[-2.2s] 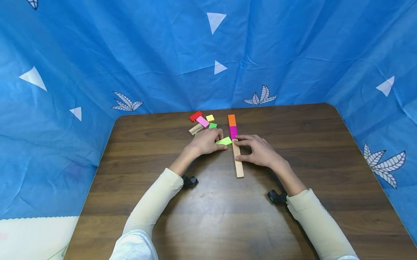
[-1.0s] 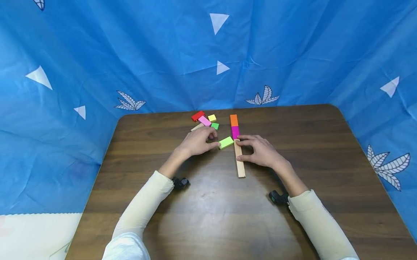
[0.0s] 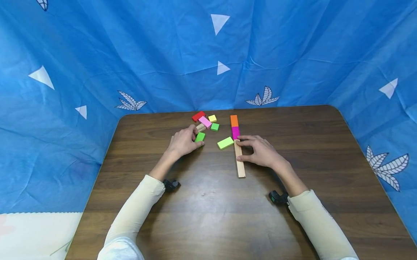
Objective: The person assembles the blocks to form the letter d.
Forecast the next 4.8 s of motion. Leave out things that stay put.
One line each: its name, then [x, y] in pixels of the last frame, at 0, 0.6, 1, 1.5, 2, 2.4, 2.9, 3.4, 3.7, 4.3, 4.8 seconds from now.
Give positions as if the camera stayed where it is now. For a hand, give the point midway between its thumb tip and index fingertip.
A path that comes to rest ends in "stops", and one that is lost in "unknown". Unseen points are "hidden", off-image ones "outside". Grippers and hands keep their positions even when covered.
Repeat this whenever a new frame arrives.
green rectangular block: [200, 138] [199, 139] [199, 139] [200, 144] [204, 148] [206, 150] [209, 151] [209, 151] [210, 152] [212, 152] [214, 153]
left hand: [200, 139] [197, 139] [197, 141] [199, 145] [203, 150] [206, 152] [207, 153] [210, 151] [211, 150] [213, 151] [215, 152]

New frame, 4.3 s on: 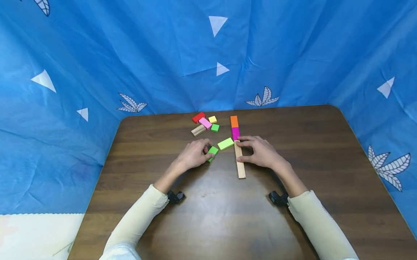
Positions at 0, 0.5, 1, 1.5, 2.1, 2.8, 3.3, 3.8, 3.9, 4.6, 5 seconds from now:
left hand: [213, 152] [215, 153] [215, 152] [215, 152] [215, 152] [211, 149] [203, 141] [198, 129] [198, 128] [198, 131] [198, 132]

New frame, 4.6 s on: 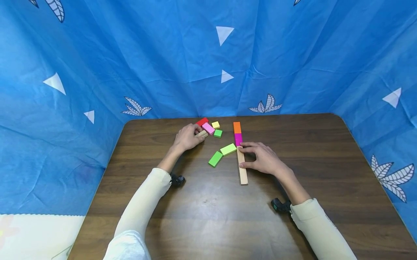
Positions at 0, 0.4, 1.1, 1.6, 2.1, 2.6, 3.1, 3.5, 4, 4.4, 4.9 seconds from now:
short plain wooden block: [201, 135] [202, 136] [202, 146] [200, 154] [200, 160] [199, 164] [202, 168] [203, 169] [205, 170] stops
left hand: [201, 135] [201, 136] [202, 146] [200, 153] [199, 160] [200, 166] [202, 171] [205, 170] stops

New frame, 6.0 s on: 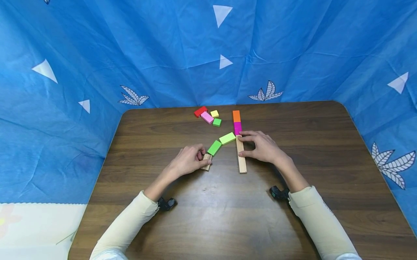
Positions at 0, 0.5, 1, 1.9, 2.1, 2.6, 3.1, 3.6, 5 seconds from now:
light pink block: [207, 117] [207, 117] [207, 117] [207, 117] [208, 118] [206, 120] [204, 123] [201, 130] [200, 160]
left hand: [207, 160] [207, 160] [205, 154] [208, 117] [208, 116] [206, 120] [203, 124] [200, 131] [198, 163]

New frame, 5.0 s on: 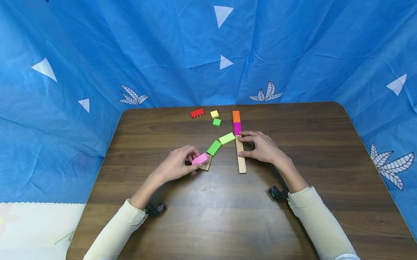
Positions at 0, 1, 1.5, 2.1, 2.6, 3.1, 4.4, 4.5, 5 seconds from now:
light pink block: [200, 160] [198, 179] [200, 183] [200, 183] [203, 181] [205, 180] stops
left hand: [198, 163] [198, 183] [198, 182] [197, 188] [201, 187] [204, 185] [206, 181] [206, 181] [201, 170]

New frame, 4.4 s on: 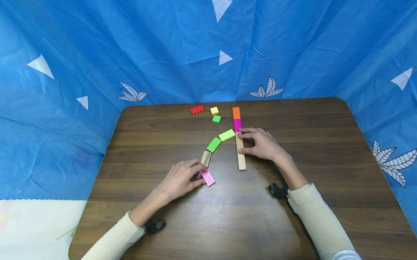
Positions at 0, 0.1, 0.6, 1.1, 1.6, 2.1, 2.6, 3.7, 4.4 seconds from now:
red block: [197, 110] [197, 110] [197, 110] [197, 110] [197, 109] [196, 109] [199, 117] [216, 154] [224, 180]
left hand: [205, 179] [206, 179] [201, 167] [196, 123] [197, 109] [195, 110] [197, 118] [216, 157] [224, 185]

